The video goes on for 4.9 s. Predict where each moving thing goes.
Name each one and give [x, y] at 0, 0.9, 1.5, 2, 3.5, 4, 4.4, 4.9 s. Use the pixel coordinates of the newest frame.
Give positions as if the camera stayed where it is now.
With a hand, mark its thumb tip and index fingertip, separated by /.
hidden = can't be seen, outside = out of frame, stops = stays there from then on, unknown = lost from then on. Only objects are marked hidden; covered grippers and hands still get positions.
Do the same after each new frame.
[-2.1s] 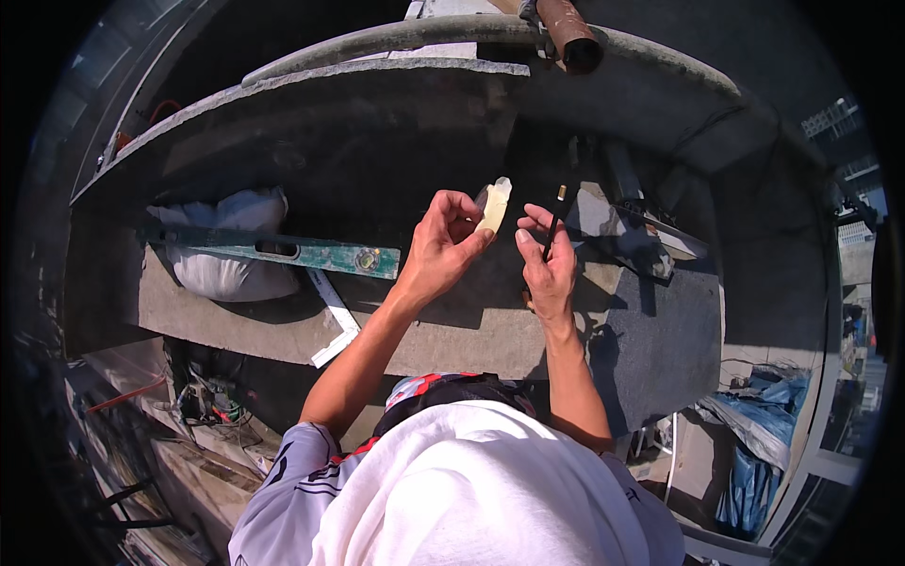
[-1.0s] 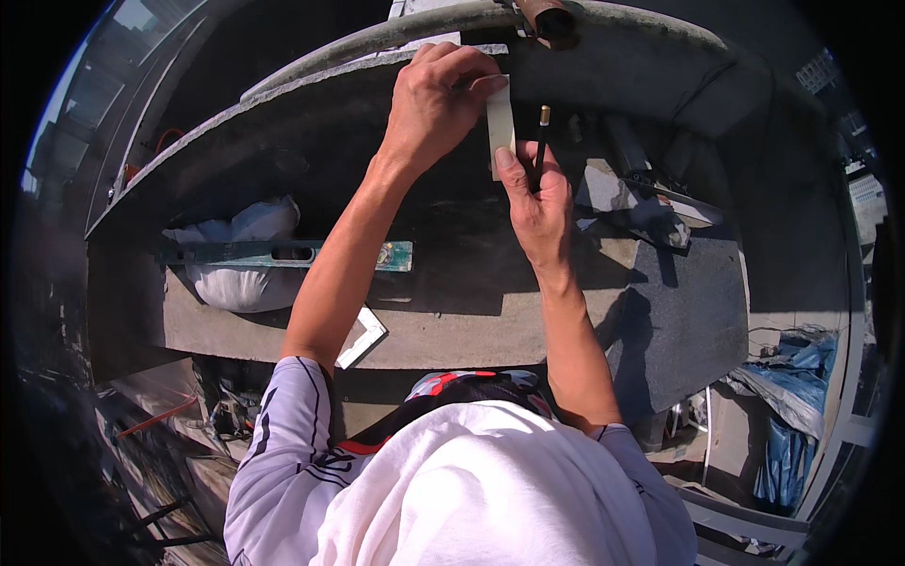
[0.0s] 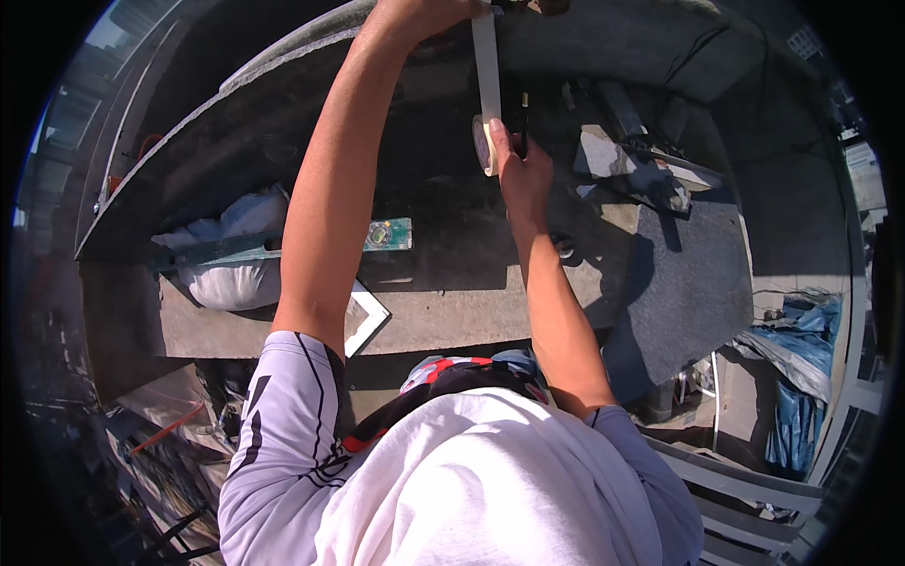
roll of masking tape: [484, 146] [492, 186] [464, 191] [481, 216] [479, 252] [477, 219] stops
black pencil with eraser: [525, 125] [520, 196] [486, 186] [495, 211] [497, 222] [492, 206] [502, 202] [501, 192]
strip of masking tape: [486, 64] [471, 133] [466, 112] [478, 135] [477, 132] [473, 128] [474, 121] [471, 119]
left hand: [484, 10]/[467, 7] [482, 18]/[478, 7] [474, 20]/[468, 9] [478, 64]/[463, 28] [473, 182]/[468, 180] [469, 182]/[459, 182] stops
right hand: [495, 123]/[498, 151] [495, 195]/[491, 208] [456, 201]/[474, 187] [476, 222]/[483, 226] [483, 231]/[475, 247] [480, 218]/[485, 221] [486, 212]/[490, 222] [476, 188]/[480, 190]

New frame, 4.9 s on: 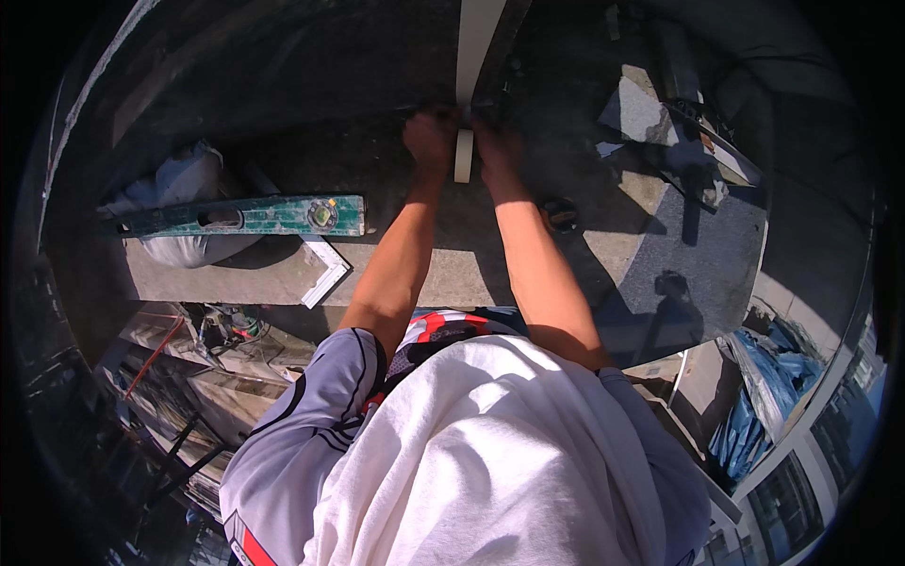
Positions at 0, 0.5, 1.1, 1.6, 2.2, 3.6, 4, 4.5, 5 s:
roll of masking tape: [464, 156] [468, 166] [461, 166] [466, 150] [466, 166] [586, 213] [587, 214] [602, 217] [602, 217]
black pencil with eraser: [503, 131] [504, 114] hidden hidden hidden [579, 156] [587, 145] [590, 94] [553, 9]
strip of masking tape: [475, 40] [486, 41] [499, 36] [522, 30] [537, 29] [484, 17] [496, 23] [484, 22] [488, 8]
left hand: [459, 109]/[448, 109] [464, 109]/[449, 108] [465, 108]/[450, 108] [465, 110]/[451, 110] [471, 111]/[457, 111] outside outside unknown
right hand: [470, 119]/[476, 118] [475, 131]/[488, 133] [470, 114]/[473, 116] [469, 113]/[486, 119] [471, 120]/[475, 118] [585, 180]/[592, 153] [585, 171]/[598, 134] [558, 118]/[588, 85] [489, 32]/[523, 4]

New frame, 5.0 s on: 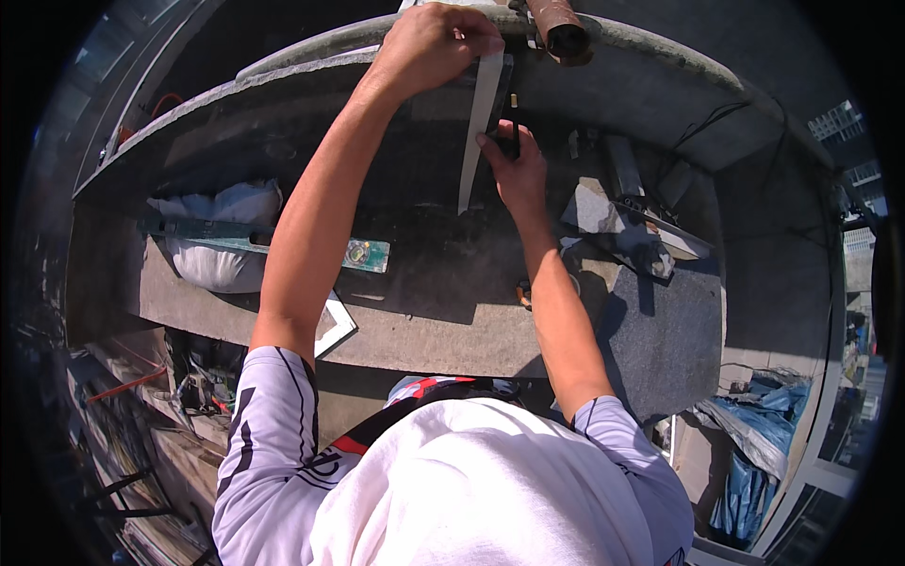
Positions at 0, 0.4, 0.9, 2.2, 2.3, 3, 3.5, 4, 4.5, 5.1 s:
black pencil with eraser: [515, 126] [529, 73] [502, 152] [514, 199] [481, 201] [364, 254] [500, 357] [438, 292] [402, 343] hidden
green spirit level: [256, 239] [256, 239] [256, 239] [256, 239] [256, 239] [274, 258] [254, 293] [150, 277] [144, 326] [146, 273]
strip of masking tape: [479, 120] [475, 130] [480, 132] [477, 146] stops
left hand: [492, 42]/[488, 42] [495, 45]/[485, 32] [494, 61]/[495, 21] [377, 218]/[379, 201] [359, 272]/[362, 261] [252, 277]/[255, 270] [236, 264]/[240, 268] [70, 440]/[66, 395] unknown
right hand: [481, 140]/[500, 125] [487, 71]/[505, 59] [465, 162]/[488, 135] [549, 155]/[504, 157] [513, 156]/[468, 162] [349, 243]/[370, 272] [496, 339]/[478, 352] [413, 294]/[406, 289] [379, 348]/[372, 329] [352, 340]/[346, 318]

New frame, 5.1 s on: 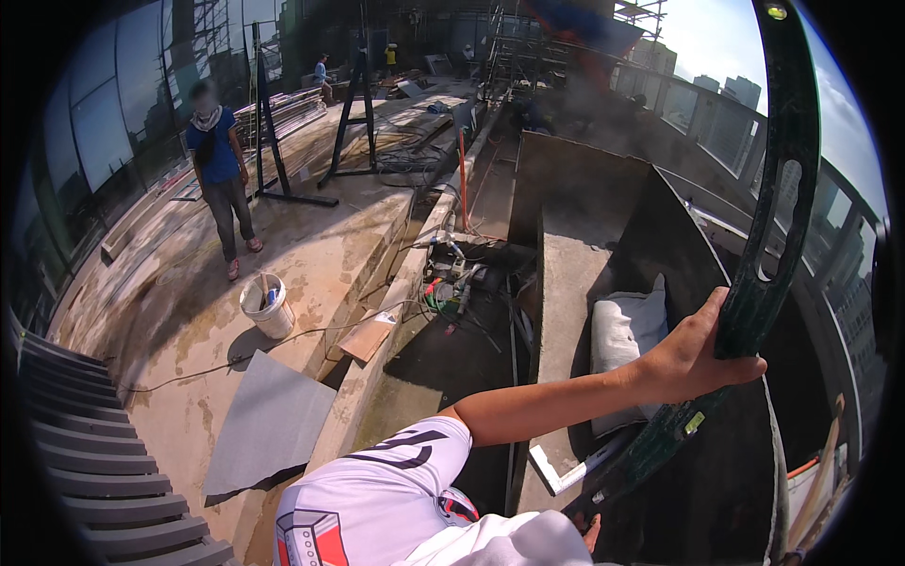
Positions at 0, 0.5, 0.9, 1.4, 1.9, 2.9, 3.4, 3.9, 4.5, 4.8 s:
black pencil with eraser: hidden hidden hidden hidden hidden outside outside [605, 565] stops
green spirit level: [714, 389] [719, 404] [729, 422] [671, 341] [725, 402] [773, 550] outside [736, 546] [742, 528] [741, 527]
left hand: [761, 369]/[754, 316] [765, 370]/[766, 300] [769, 391]/[792, 323] [711, 289]/[710, 214] [776, 402]/[792, 349] [777, 556]/[798, 533] [763, 564]/[782, 545] [781, 539]/[794, 519] [778, 549]/[791, 531] [778, 550]/[791, 526]
right hand: [581, 513]/[599, 509] [570, 507]/[591, 502] [576, 516]/[605, 512] [562, 481]/[589, 479] [589, 492]/[612, 497] outside outside [616, 562]/[618, 559] stops

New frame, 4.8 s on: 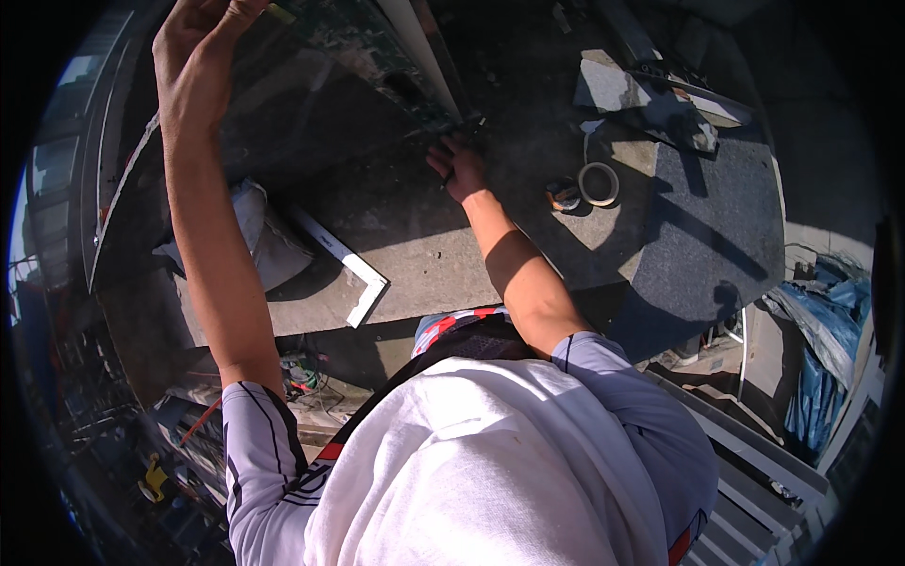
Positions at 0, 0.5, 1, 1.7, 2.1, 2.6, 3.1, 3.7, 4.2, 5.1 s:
black pencil with eraser: [461, 156] [465, 151] [469, 156] [465, 84] [451, 82] [459, 80] [460, 80] [460, 78] [460, 104] [461, 137]
green spirit level: [332, 25] [328, 22] outside outside outside outside outside outside outside [338, 13]
left hand: outside outside outside outside outside outside outside [356, 15]/outside [364, 21]/outside [348, 30]/[310, 2]
right hand: [452, 140]/[452, 133] [453, 137]/[453, 130] [457, 139]/[459, 130] [441, 98]/[458, 81] [423, 91]/[452, 83] [424, 92]/[454, 85] [424, 94]/[452, 85] [424, 92]/[455, 86] [423, 94]/[455, 89] [437, 143]/[455, 128]

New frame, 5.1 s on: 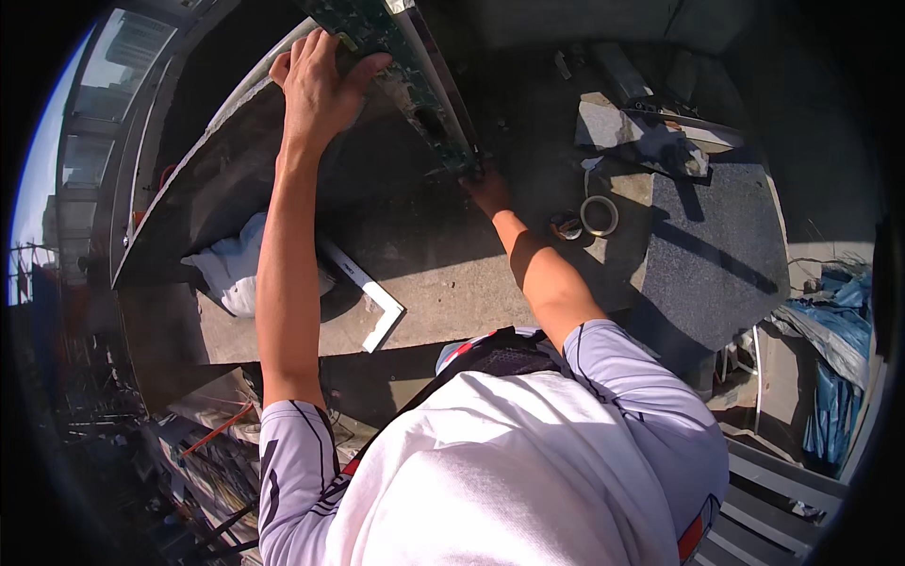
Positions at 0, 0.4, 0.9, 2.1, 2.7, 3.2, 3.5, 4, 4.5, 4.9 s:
green spirit level: [379, 50] [362, 39] [359, 49] [398, 38] [408, 30] [402, 32] [419, 13] [421, 13] [397, 39] [398, 41]
left hand: [390, 61]/[362, 36] [390, 51]/[366, 28] [384, 54]/[361, 32] [396, 54]/[366, 17] [397, 55]/[366, 17] [398, 66]/[365, 26] [406, 55]/[373, 19] [401, 50]/[368, 7] [392, 52]/[360, 29] [387, 53]/[362, 24]
right hand: [459, 174]/[475, 162] [470, 167]/[484, 162] [471, 166]/[478, 163] [476, 160]/[476, 161] [479, 146]/[473, 162] [477, 152]/[471, 166] [476, 146]/[477, 161] [477, 142]/[479, 161] [471, 148]/[472, 162] [470, 150]/[473, 159]

